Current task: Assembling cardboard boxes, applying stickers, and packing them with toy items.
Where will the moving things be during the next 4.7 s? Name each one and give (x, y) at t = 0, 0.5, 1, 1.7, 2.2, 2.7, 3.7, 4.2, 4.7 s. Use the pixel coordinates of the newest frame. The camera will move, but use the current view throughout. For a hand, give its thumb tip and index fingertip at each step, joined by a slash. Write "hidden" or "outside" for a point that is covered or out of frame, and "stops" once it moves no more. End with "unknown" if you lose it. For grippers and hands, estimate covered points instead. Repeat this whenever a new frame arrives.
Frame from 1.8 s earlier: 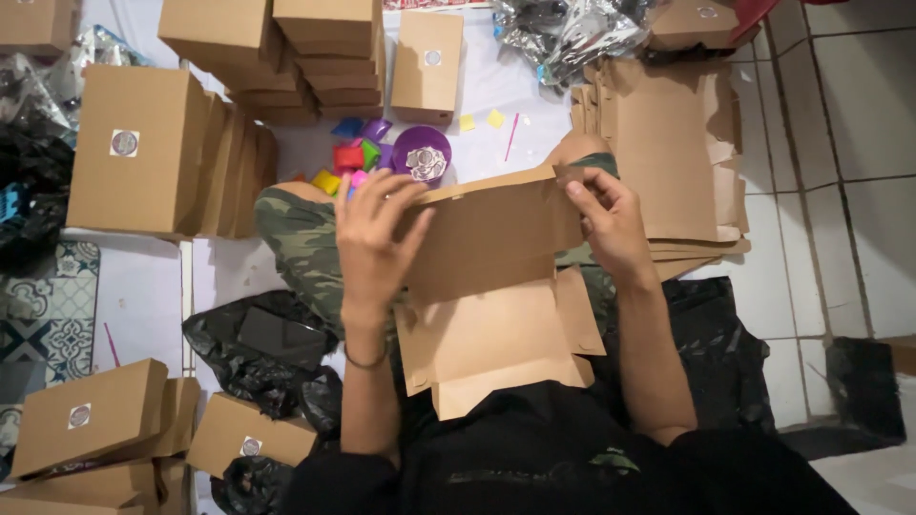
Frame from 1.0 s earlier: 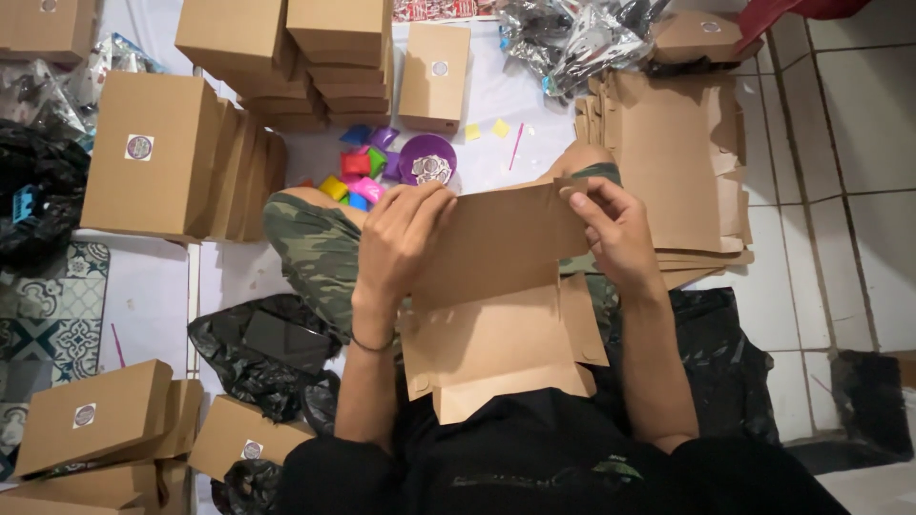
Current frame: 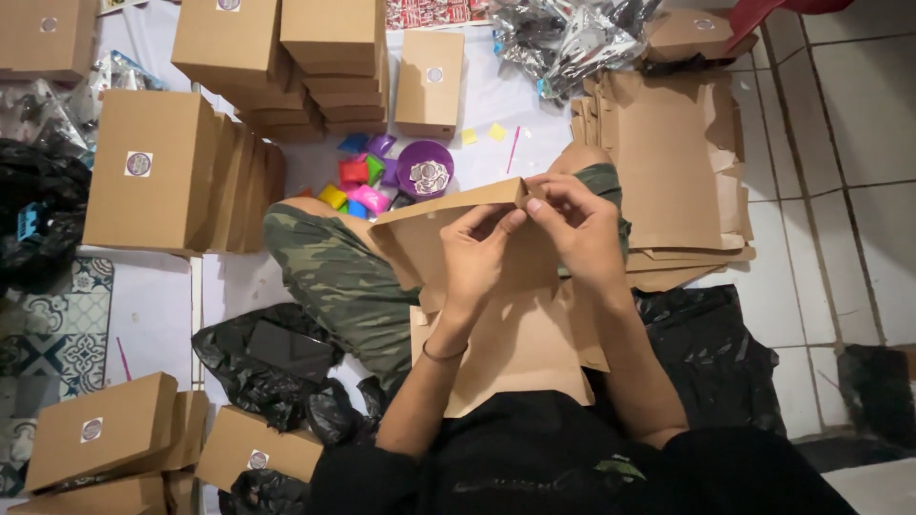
brown die-cut cardboard box: (498, 295) (500, 295) (503, 294) (514, 299) (511, 301) (504, 298) (506, 298) (487, 273) (479, 272)
left hand: (532, 211)/(520, 205) (531, 211)/(518, 205) (521, 214)/(513, 210) (507, 227)/(510, 226) (500, 228)/(491, 213) (495, 200)/(479, 201) (514, 209)/(496, 206) (547, 283)/(534, 268) (543, 268)/(528, 248)
right hand: (527, 205)/(531, 197) (527, 205)/(529, 203) (524, 217)/(527, 202) (515, 239)/(518, 225) (505, 235)/(504, 220) (563, 216)/(543, 198) (529, 263)/(539, 239) (551, 226)/(550, 214) (547, 223)/(545, 215)

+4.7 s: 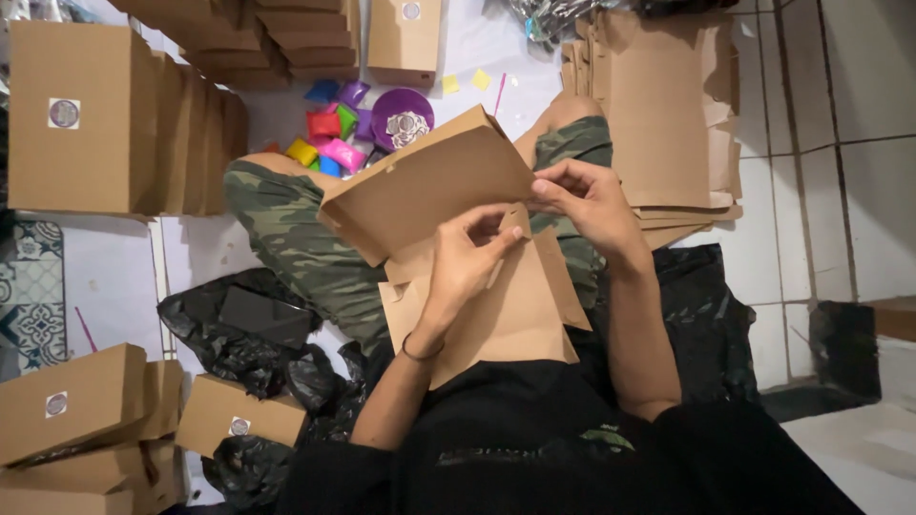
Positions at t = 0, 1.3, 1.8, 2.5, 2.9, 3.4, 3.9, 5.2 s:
brown die-cut cardboard box: (461, 240) (469, 239) (474, 242) (502, 243) (515, 262) (484, 268) (482, 279) (452, 266)
left hand: (529, 234)/(513, 213) (348, 189)/(329, 154) (389, 168)/(383, 143) (382, 157)/(373, 105) (412, 191)/(432, 159) (452, 252)/(460, 227) (470, 264)/(487, 238) (503, 302)/(500, 241)
right hand: (533, 185)/(531, 176) (558, 170)/(555, 165) (439, 163)/(433, 127) (488, 171)/(496, 136) (496, 205)/(471, 160) (521, 256)/(507, 238) (527, 268)/(512, 251) (519, 277)/(518, 260)

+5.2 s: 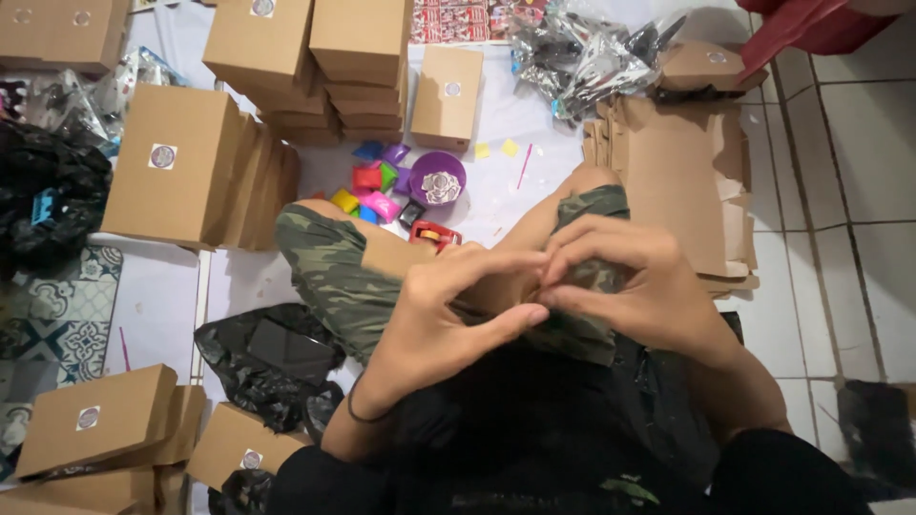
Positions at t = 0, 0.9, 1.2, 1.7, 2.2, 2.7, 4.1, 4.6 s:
brown die-cut cardboard box: (494, 286) (536, 285) (533, 248) (548, 233) (541, 224) (488, 213) (547, 184) (527, 196)
left hand: (538, 317)/(538, 264) (522, 259)/(509, 194) (497, 263)/(510, 220) (473, 272)/(494, 252) (474, 251)/(500, 228) (378, 205)/(360, 201) (549, 227)/(550, 214) (552, 212)/(552, 211)
right hand: (550, 304)/(550, 287) (533, 260)/(511, 267) (502, 258)/(475, 249) (488, 271)/(488, 265) (485, 251)/(474, 259) (639, 226)/(657, 203) (629, 217)/(629, 217) (611, 223)/(609, 222)

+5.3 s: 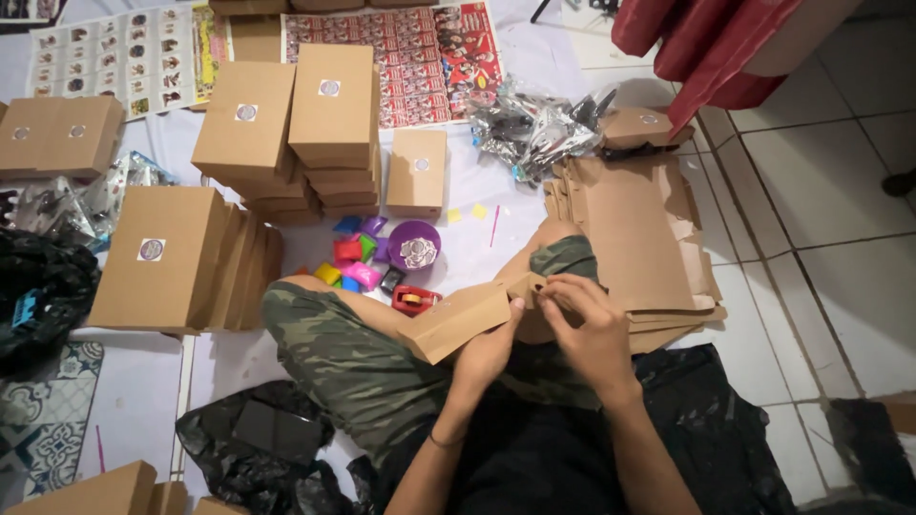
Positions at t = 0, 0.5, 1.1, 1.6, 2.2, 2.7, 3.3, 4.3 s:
brown die-cut cardboard box: (479, 312) (474, 308) (471, 311) (469, 325) (469, 314) (448, 322) (442, 330) (494, 301)
left hand: (535, 293)/(505, 301) (500, 288)/(508, 331) (524, 293)/(504, 293) (502, 335)/(504, 321) (469, 341)/(469, 328) (450, 332)/(449, 318) (499, 297)/(493, 282) (513, 287)/(504, 286)
right hand: (542, 301)/(539, 294) (532, 307)/(530, 302) (531, 295)/(536, 286) (529, 298)/(531, 294) (523, 297)/(528, 292) (518, 300)/(521, 290) (501, 333)/(501, 299) (525, 321)/(544, 308)

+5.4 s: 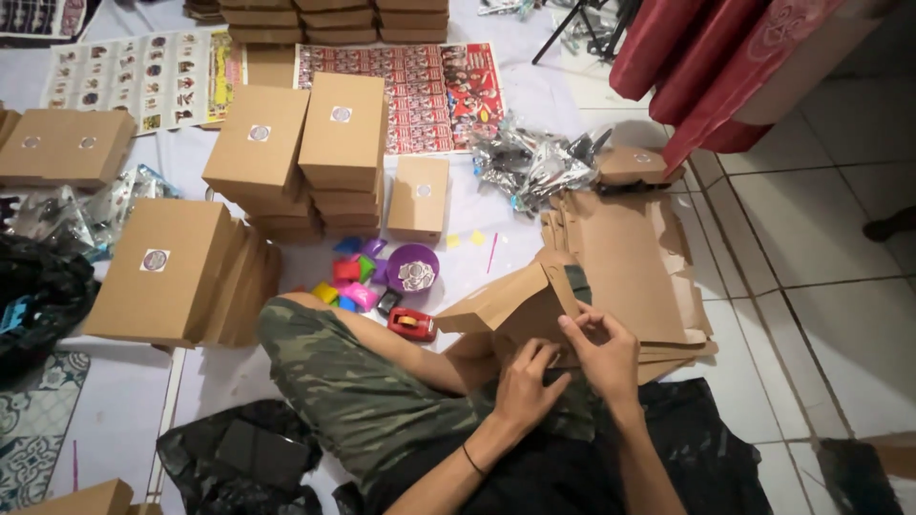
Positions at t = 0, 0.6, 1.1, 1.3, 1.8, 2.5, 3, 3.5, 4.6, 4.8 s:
brown die-cut cardboard box: (512, 315) (512, 313) (523, 323) (526, 322) (526, 317) (523, 316) (528, 312) (523, 313) (536, 302) (529, 316)
left hand: (563, 378)/(560, 350) (569, 357)/(555, 355) (570, 357)/(563, 351) (575, 364)/(568, 351) (577, 366)/(566, 351) (577, 366)/(565, 342) (565, 355)/(566, 341) (568, 353)/(559, 331) (520, 413)/(530, 373) (536, 383)/(541, 380)
right hand: (566, 325)/(572, 330) (568, 321)/(576, 330) (575, 344)/(581, 345) (572, 349)/(578, 347) (574, 338)/(576, 342) (569, 343)/(571, 342) (570, 344)/(577, 342) (566, 347)/(570, 345) (643, 298)/(642, 300) (621, 291)/(617, 290)

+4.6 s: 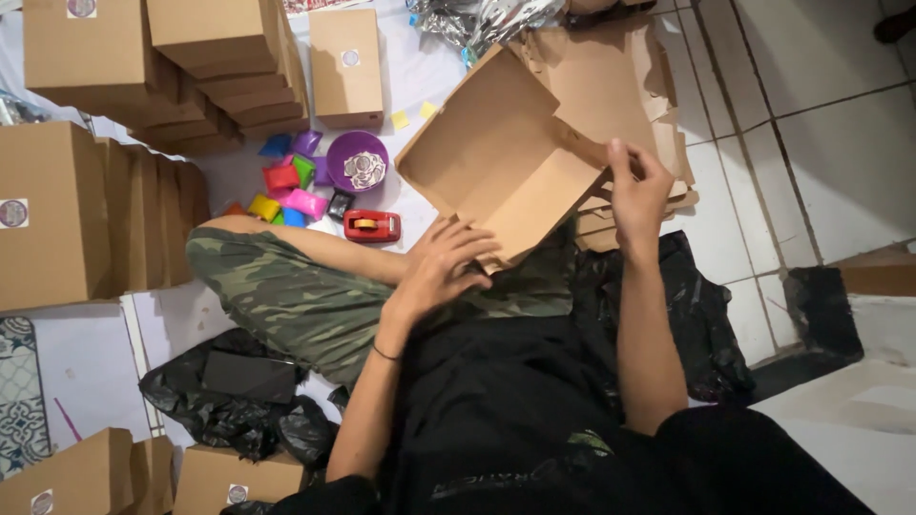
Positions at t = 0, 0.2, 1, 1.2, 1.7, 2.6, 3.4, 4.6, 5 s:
brown die-cut cardboard box: (498, 164) (492, 182) (494, 168) (491, 162) (493, 161) (492, 159) (473, 143) (531, 191) (529, 192)
left hand: (492, 289)/(499, 247) (506, 257)/(511, 253) (522, 184)/(522, 177) (522, 193)/(523, 185) (531, 201)/(531, 189) (525, 193)/(533, 189) (537, 176)/(541, 178) (539, 175)/(535, 162) (523, 165)/(521, 158)
right hand: (622, 141)/(620, 144) (597, 136)/(591, 135) (551, 200)/(559, 195) (542, 200)/(551, 193) (544, 198)/(551, 197) (540, 196)/(548, 193) (534, 197)/(559, 175) (558, 189)/(580, 155) (549, 186)/(569, 156)

